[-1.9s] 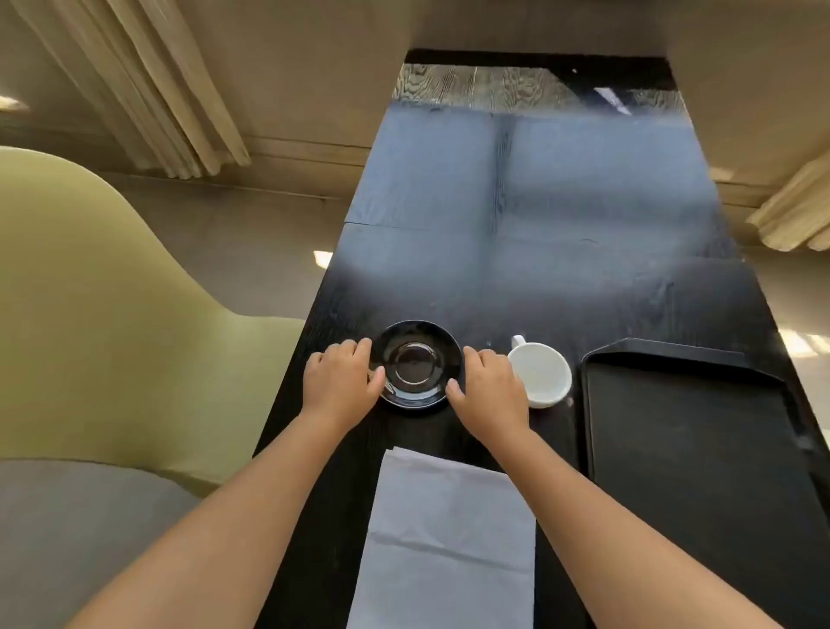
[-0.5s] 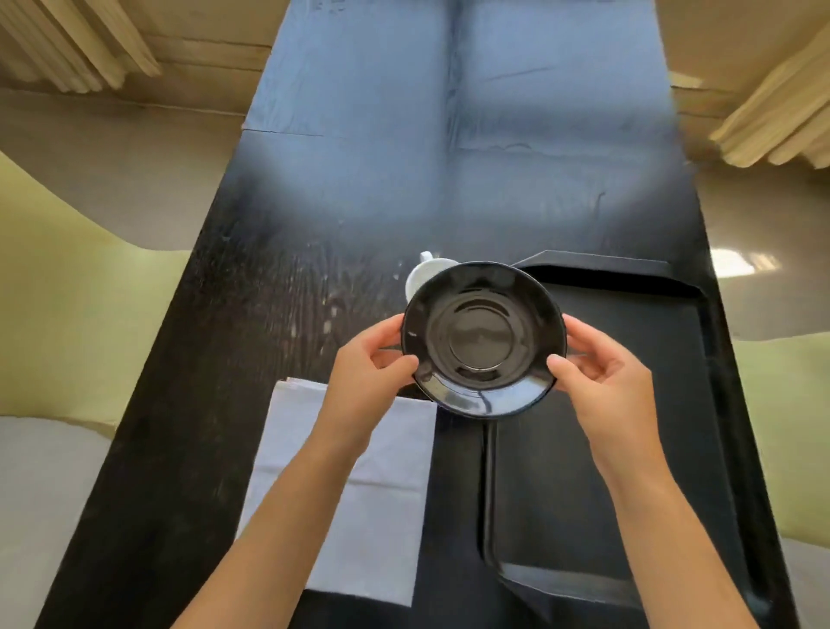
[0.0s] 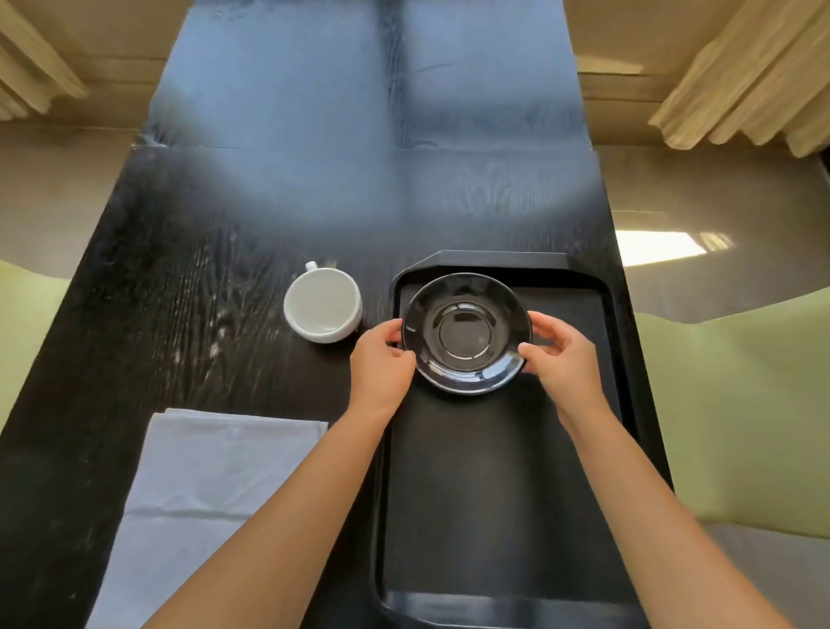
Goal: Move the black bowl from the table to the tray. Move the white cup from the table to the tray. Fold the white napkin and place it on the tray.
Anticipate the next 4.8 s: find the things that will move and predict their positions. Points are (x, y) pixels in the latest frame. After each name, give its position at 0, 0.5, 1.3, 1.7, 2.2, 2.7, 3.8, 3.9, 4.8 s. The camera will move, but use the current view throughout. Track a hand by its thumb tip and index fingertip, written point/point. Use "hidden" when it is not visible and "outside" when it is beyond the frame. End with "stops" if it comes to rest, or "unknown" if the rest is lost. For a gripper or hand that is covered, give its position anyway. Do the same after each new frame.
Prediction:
white cup: (323, 303) (323, 303) (323, 303) (322, 305) (355, 344) (423, 514) (430, 554) stops
left hand: (405, 355)/(401, 315) (396, 348)/(393, 310) (338, 377)/(335, 332) (301, 339)/(301, 340) (334, 375)/(332, 374) (405, 552)/(401, 549) outside/(351, 601) outside/(288, 616) outside/(153, 574)
right hand: (521, 348)/(522, 312) (507, 352)/(508, 321) (426, 340)/(420, 297) (371, 329)/(359, 318) (386, 360)/(397, 357) (457, 539)/(464, 532) (446, 627)/(451, 569) outside/(396, 594) outside/(271, 603)

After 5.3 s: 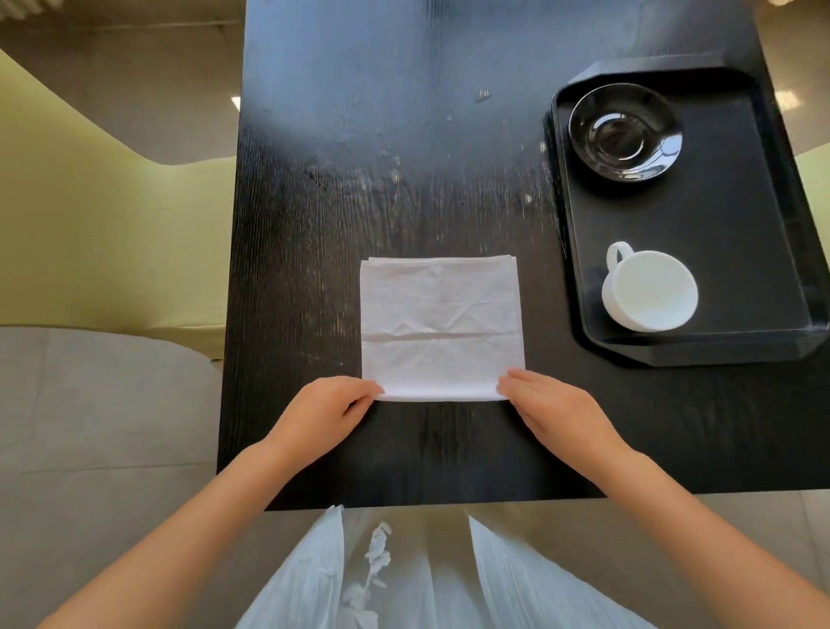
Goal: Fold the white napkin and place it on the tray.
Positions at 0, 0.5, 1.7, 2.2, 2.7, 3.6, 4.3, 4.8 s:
white napkin: (441, 331) (442, 343) (440, 336) (443, 334) (441, 340) (513, 266) (744, 201) (721, 217)
left hand: (368, 392)/(381, 379) (361, 338)/(367, 325) (415, 341)/(401, 295) (392, 337)/(377, 289) (369, 333)/(359, 322) (407, 238)/(423, 229) (730, 120)/(734, 121) (722, 173)/(721, 143)
right hand: (527, 409)/(508, 393) (511, 334)/(509, 332) (460, 336)/(465, 295) (497, 334)/(508, 287) (515, 332)/(517, 326) (638, 266)/(620, 252) outside (766, 256)/(765, 251)

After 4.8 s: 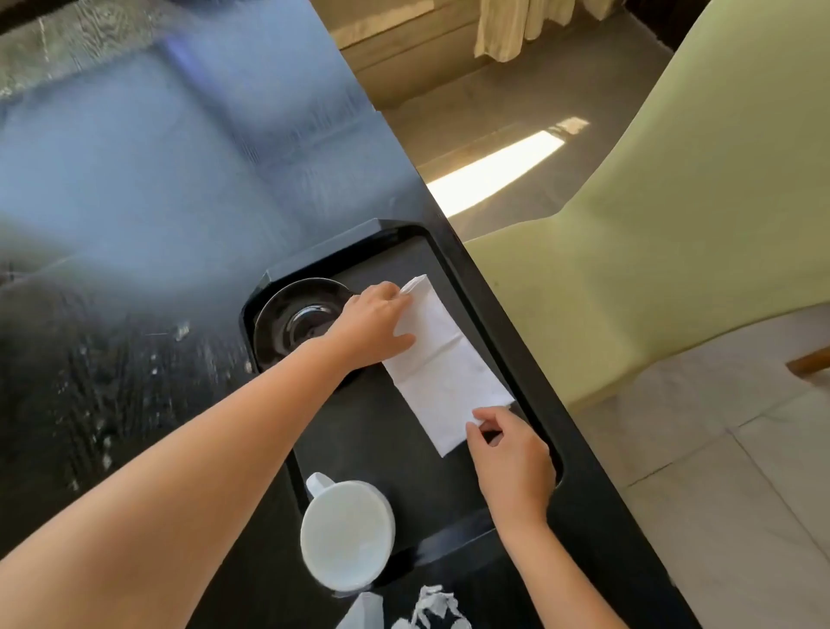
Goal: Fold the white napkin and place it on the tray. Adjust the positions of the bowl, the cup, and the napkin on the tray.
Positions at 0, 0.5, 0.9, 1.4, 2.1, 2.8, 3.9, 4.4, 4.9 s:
black saucer-like bowl: (306, 324) (306, 324) (306, 324) (306, 324) (318, 347) stops
white cup: (348, 533) (348, 533) (348, 533) (348, 533) (348, 533) (348, 533) (351, 465) (350, 455) (361, 467)
white napkin: (444, 366) (443, 359) (445, 357) (449, 348) stops
left hand: (411, 336)/(409, 299) (432, 351)/(448, 293) (450, 374)/(451, 309) (313, 406)/(308, 375) (307, 438)/(305, 408) (336, 569)/(327, 525) (340, 522)/(340, 504) (342, 515)/(340, 495) (419, 383)/(417, 330)
right hand: (472, 418)/(474, 408) (466, 432)/(472, 380) (457, 437)/(466, 382) (401, 386)/(376, 356) (376, 381)/(364, 373) (392, 506)/(367, 495) (388, 480)/(396, 483) (391, 477)/(393, 469) (466, 424)/(456, 372)

